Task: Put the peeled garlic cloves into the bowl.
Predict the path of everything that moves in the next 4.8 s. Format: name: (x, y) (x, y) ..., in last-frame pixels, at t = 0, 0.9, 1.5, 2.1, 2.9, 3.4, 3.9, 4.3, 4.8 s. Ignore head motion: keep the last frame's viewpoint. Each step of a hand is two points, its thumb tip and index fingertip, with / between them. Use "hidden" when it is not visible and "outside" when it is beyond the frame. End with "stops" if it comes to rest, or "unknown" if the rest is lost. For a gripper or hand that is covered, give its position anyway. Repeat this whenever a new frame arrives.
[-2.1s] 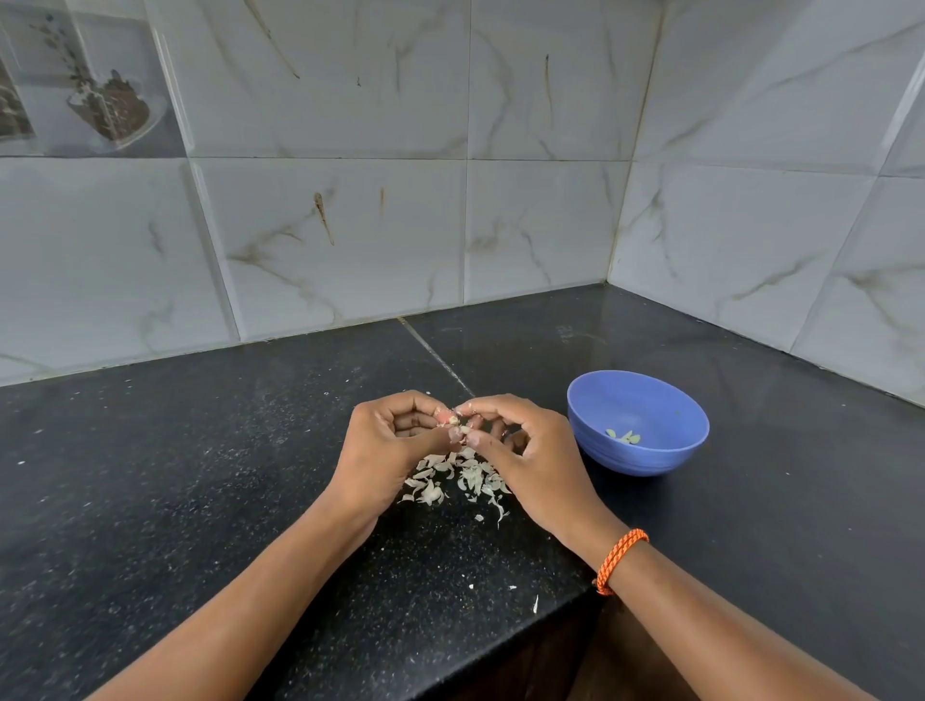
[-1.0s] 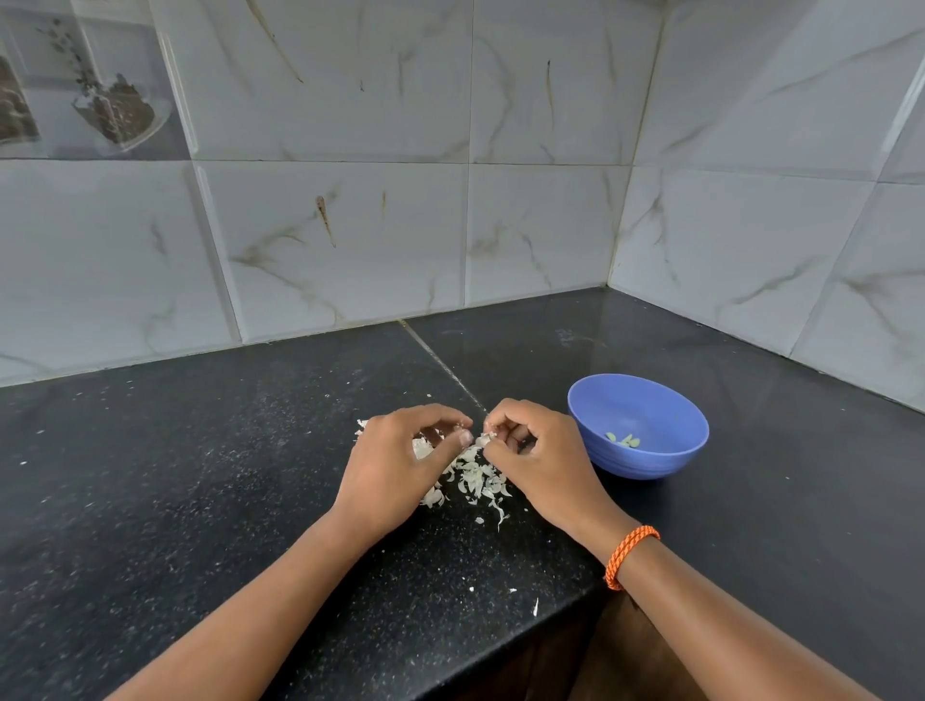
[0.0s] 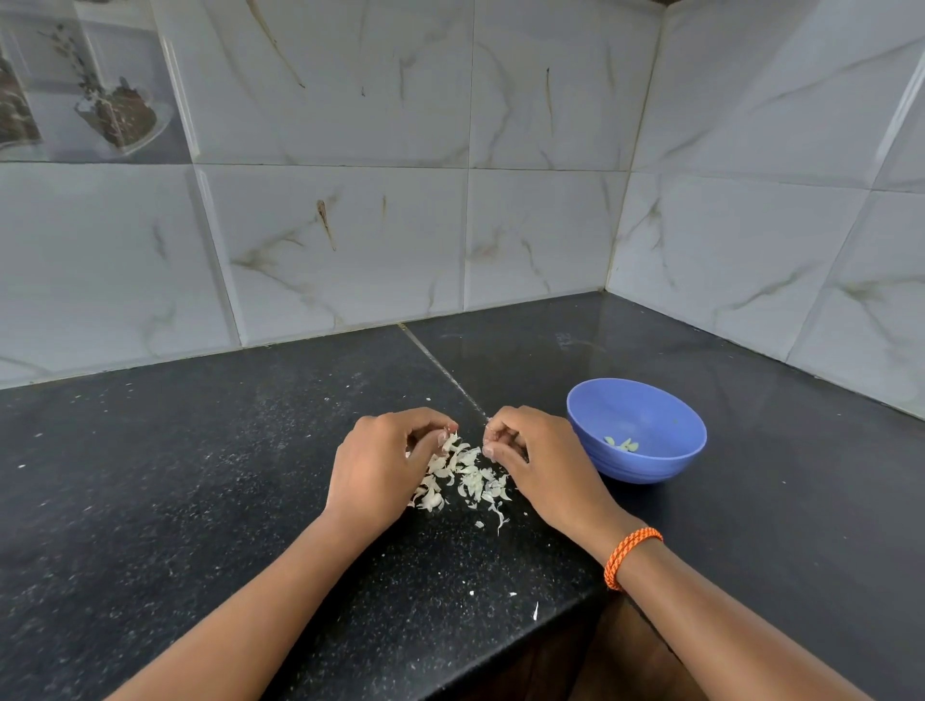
small garlic clove: (488, 449) (490, 431) (492, 418) (485, 442) (473, 443) (475, 439) (463, 437) (469, 434) (482, 427)
left hand: (444, 427)/(455, 425) (426, 435)/(448, 421) (448, 430)/(463, 410) (474, 441)/(478, 441) (473, 443)/(475, 444) (468, 440)/(468, 450) (460, 428)/(462, 441) (465, 427)/(463, 443) (449, 431)/(454, 442)
right hand: (487, 446)/(487, 449) (498, 431)/(494, 446) (502, 394)/(498, 409) (491, 437)/(488, 433) (480, 440)/(481, 438) (482, 435)/(482, 411) (468, 445)/(470, 391) (479, 429)/(485, 388) (492, 414)/(503, 379)

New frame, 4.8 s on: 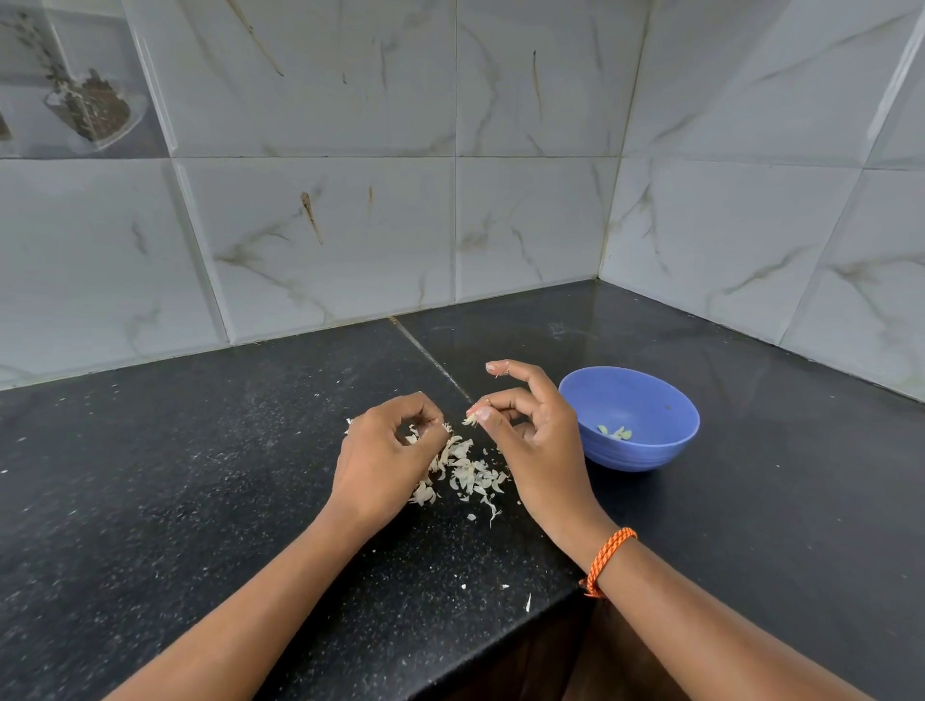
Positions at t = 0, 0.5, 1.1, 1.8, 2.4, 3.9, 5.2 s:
left hand: (438, 424)/(444, 435) (455, 425)/(457, 429) stops
right hand: (481, 405)/(491, 369) (478, 412)/(490, 374) (484, 407)/(473, 387) (472, 426)/(462, 391) (466, 421)/(468, 378) (473, 422)/(477, 386) (477, 423)/(498, 402)

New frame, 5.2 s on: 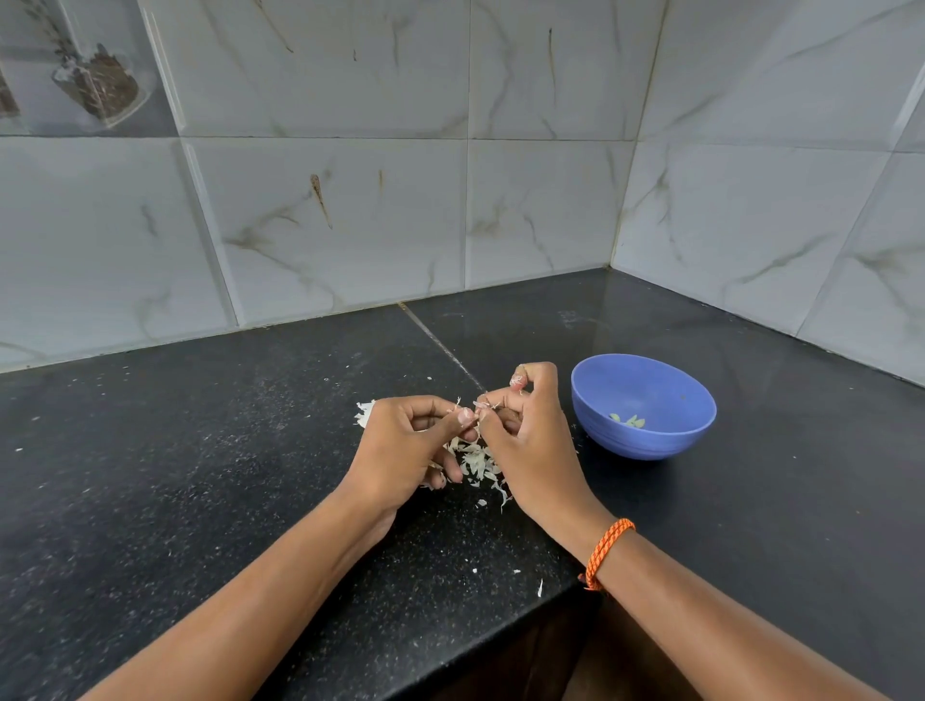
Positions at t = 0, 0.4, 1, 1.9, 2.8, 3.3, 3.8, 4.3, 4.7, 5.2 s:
left hand: (468, 412)/(471, 430) (467, 406)/(466, 422) (467, 415)/(472, 415) (466, 409)/(467, 421) (458, 407)/(460, 415) (456, 407)/(458, 416) (469, 412)/(468, 420) (446, 407)/(451, 414) (421, 383)/(437, 377) (416, 395)/(422, 382)
right hand: (489, 409)/(511, 388) (487, 405)/(513, 386) (495, 402)/(503, 379) (494, 408)/(511, 362) (505, 398)/(499, 361) (496, 399)/(502, 361) (481, 408)/(501, 358) (477, 406)/(491, 360) (611, 343)/(605, 310) (485, 393)/(490, 389)

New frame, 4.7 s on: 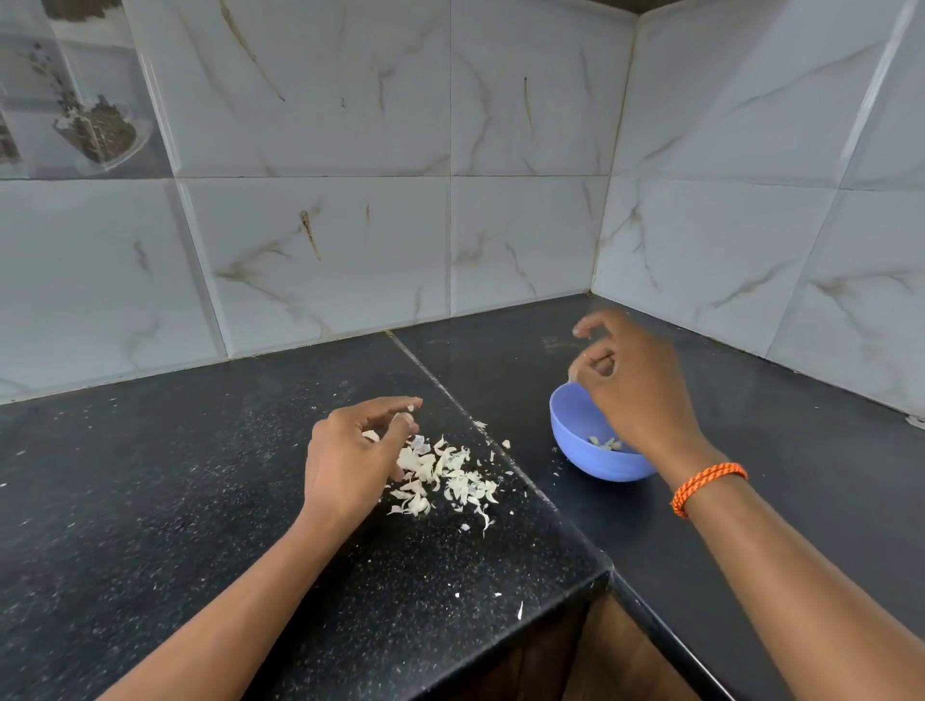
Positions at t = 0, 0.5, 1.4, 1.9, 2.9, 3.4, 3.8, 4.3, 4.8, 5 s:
small garlic clove: hidden hidden hidden hidden (476, 426) (467, 434) (460, 441) (455, 442) (450, 443) (447, 444)
left hand: (405, 410)/(420, 405) (401, 423)/(406, 409) (409, 438)/(419, 420) (423, 448)/(425, 453) (386, 442)/(425, 433) (452, 456)/(445, 439) (460, 445)/(452, 450) (446, 440)/(454, 443) (441, 442)/(442, 449) (440, 445)/(441, 452)
right hand: (585, 369)/(578, 339) (466, 419)/(470, 416) (456, 429)/(454, 430) (488, 455)/(476, 459) (489, 432)/(480, 444) (481, 431)/(470, 428) (469, 438)/(464, 417) (463, 440)/(463, 438) (454, 446)/(462, 446) (455, 448)/(461, 444)

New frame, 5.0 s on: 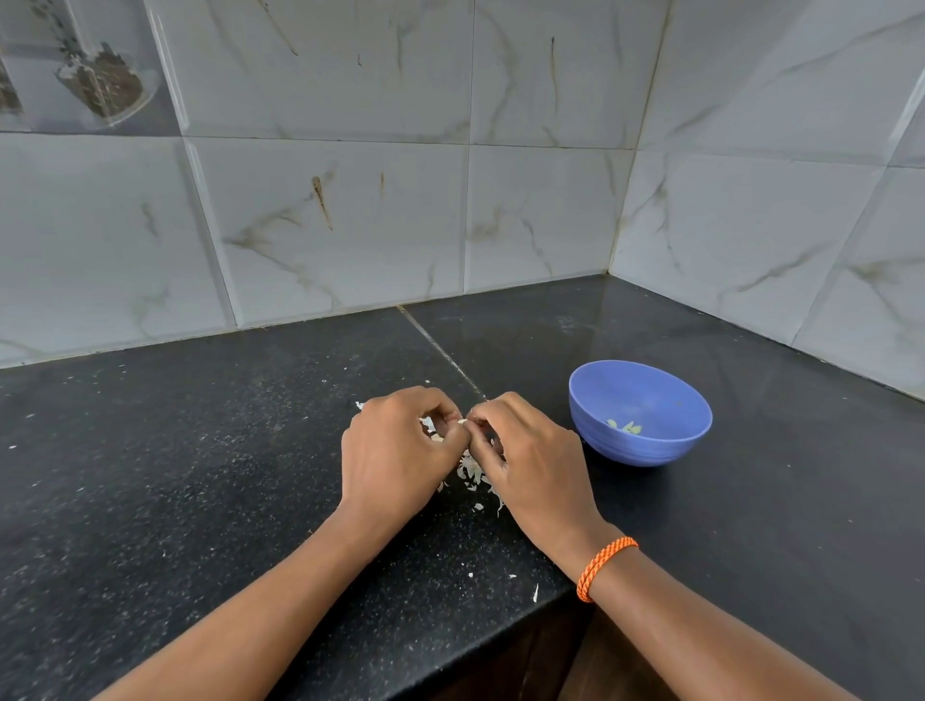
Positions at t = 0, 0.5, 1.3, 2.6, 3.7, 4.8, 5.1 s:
small garlic clove: (462, 422) (472, 412) (466, 412) (472, 414) (475, 418) (491, 406) (489, 403)
left hand: (455, 423)/(456, 430) (458, 412)/(468, 416) (458, 414)/(463, 425) (461, 410)/(466, 419) (476, 426)/(475, 409) (450, 408)/(461, 420) (453, 409)/(464, 419)
right hand: (471, 426)/(477, 422) (486, 410)/(480, 408) (477, 419)/(464, 392) (484, 413)/(484, 414) (475, 420)/(482, 423) (496, 404)/(500, 417) (499, 399)/(482, 400)

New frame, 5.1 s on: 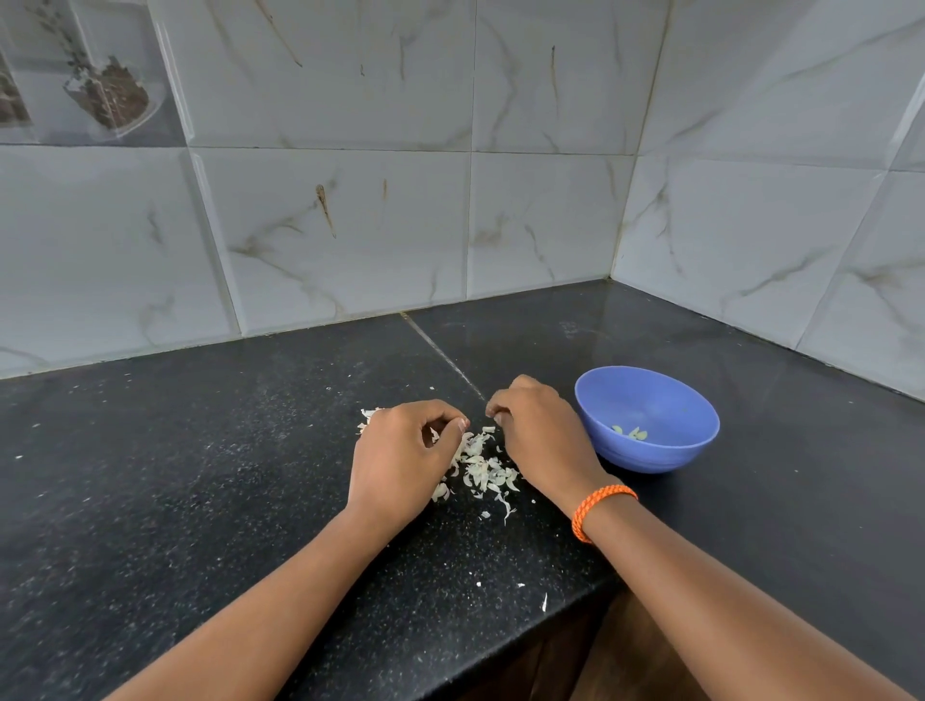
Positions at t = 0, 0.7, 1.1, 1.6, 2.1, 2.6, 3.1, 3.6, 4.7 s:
small garlic clove: (494, 410) (488, 404) (489, 431) (487, 427) (485, 430) (479, 432) (487, 436) (489, 438) (479, 431)
left hand: (459, 416)/(470, 427) (459, 416)/(470, 418) (485, 435)/(487, 437) (483, 428)/(487, 432) (485, 436)/(480, 423) (476, 435)/(475, 421) (484, 438)/(497, 421) (481, 433)/(492, 407) (473, 427)/(464, 393)
right hand: (505, 406)/(487, 407) (495, 400)/(495, 405) (501, 432)/(490, 422) (493, 429)/(493, 409) (490, 435)/(491, 427) (492, 438)/(489, 438) (488, 437)/(498, 445) (490, 439)/(498, 446) (482, 434)/(487, 431)

